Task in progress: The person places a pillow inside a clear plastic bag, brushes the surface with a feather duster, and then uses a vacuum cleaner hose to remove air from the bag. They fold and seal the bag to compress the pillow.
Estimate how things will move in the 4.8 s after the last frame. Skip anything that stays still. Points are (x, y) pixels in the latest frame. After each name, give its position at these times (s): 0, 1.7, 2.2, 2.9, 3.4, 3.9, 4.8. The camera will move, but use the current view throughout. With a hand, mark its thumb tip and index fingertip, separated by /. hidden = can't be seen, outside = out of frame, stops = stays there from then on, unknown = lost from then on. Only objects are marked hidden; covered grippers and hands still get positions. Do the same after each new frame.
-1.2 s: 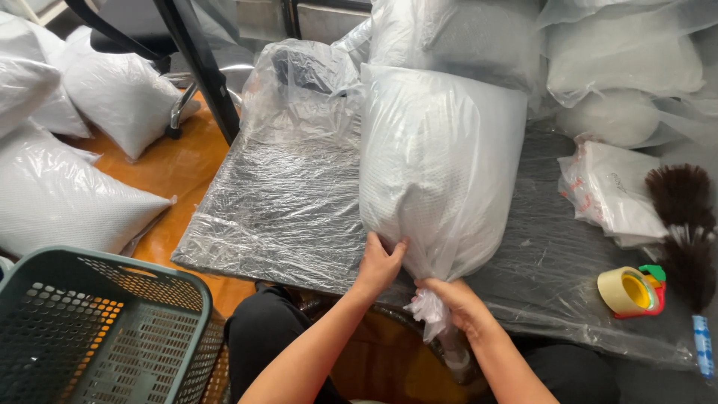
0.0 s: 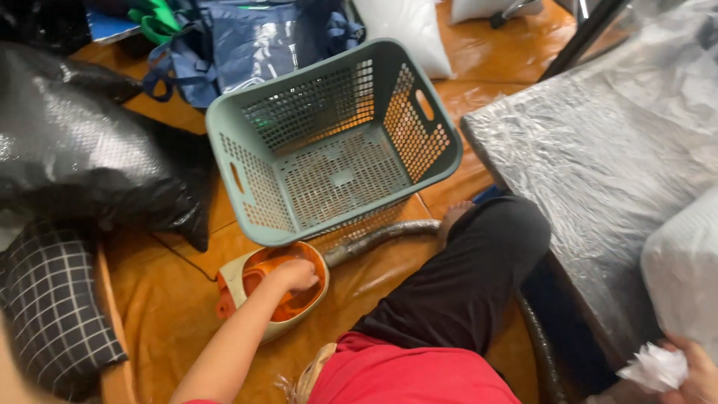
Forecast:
white pillow in clear plastic bag: (690, 269) outside outside outside outside outside outside
vacuum hose with gray nozzle: (611, 396) outside outside outside outside stops
right hand: (663, 345)/(649, 351) (663, 346)/(660, 353) (659, 347)/(658, 354) (662, 359)/(646, 348) (670, 369)/(658, 352) stops

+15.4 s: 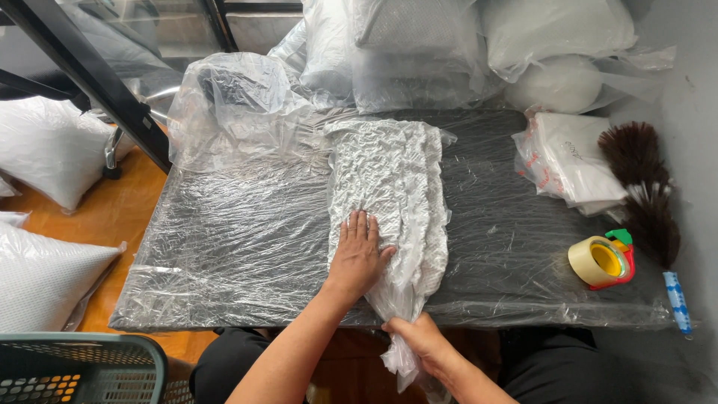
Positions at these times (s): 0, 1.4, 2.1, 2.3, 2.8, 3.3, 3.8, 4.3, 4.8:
left hand: (393, 247)/(372, 217) (425, 260)/(425, 230) (426, 257)/(424, 229) (426, 258)/(424, 229) (430, 261)/(423, 228) (412, 176)/(390, 151) (412, 143)/(384, 143) (401, 145)/(372, 130) (400, 146)/(363, 126)

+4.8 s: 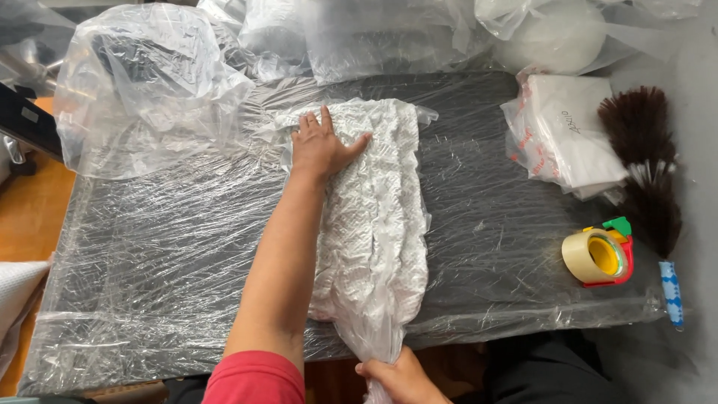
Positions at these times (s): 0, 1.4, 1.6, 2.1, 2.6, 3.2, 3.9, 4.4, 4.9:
white pillow in clear plastic bag: (361, 211) (361, 229) (358, 226) (359, 225) (358, 223) (361, 220) (361, 221) (362, 233) (358, 250)
left hand: (368, 136)/(321, 108) (418, 272)/(391, 222) (384, 318)/(337, 260) (385, 315)/(336, 258) (352, 266)/(288, 241) (333, 264)/(306, 264) (329, 309)/(301, 304) (385, 392)/(391, 371) (387, 402)/(378, 369)
right hand: (366, 369)/(363, 363) (371, 371)/(365, 356) (370, 373)/(362, 362) (367, 371)/(360, 357) (371, 363)/(368, 358) (372, 359)/(369, 353) (360, 355)/(369, 353) (364, 361)/(363, 364) (370, 347)/(358, 353)

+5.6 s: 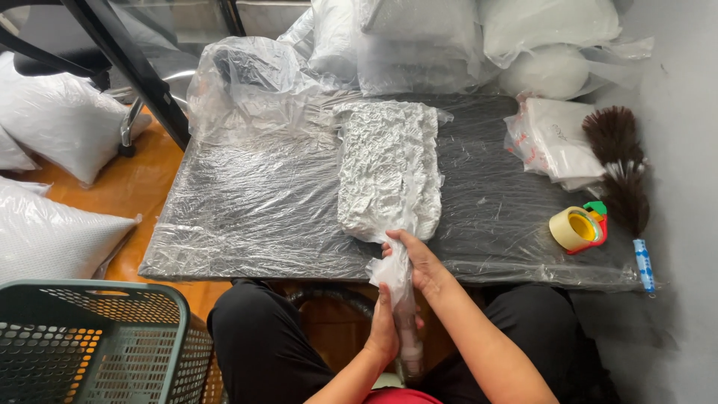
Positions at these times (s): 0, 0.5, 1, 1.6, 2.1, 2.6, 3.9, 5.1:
white pillow in clear plastic bag: (388, 171) (388, 171) (386, 170) (386, 166) (386, 165) (386, 161) (394, 156) (392, 161)
vacuum hose with gray nozzle: (408, 339) (402, 342) (396, 328) (397, 319) (398, 315) (398, 316) (358, 339) (385, 293)
left hand: (377, 287)/(409, 289) (413, 305)/(399, 290) (411, 321)/(407, 307) (413, 329)/(409, 320) (415, 336)/(410, 327) (417, 341)/(412, 332) (348, 324)/(367, 338) (414, 288)/(415, 295)
right hand: (392, 234)/(388, 242) (394, 230)/(387, 237) (393, 228)/(388, 234) (393, 230)/(383, 233) (400, 225)/(387, 224) (412, 214)/(398, 217) (418, 230)/(423, 234) (416, 232)/(425, 235)

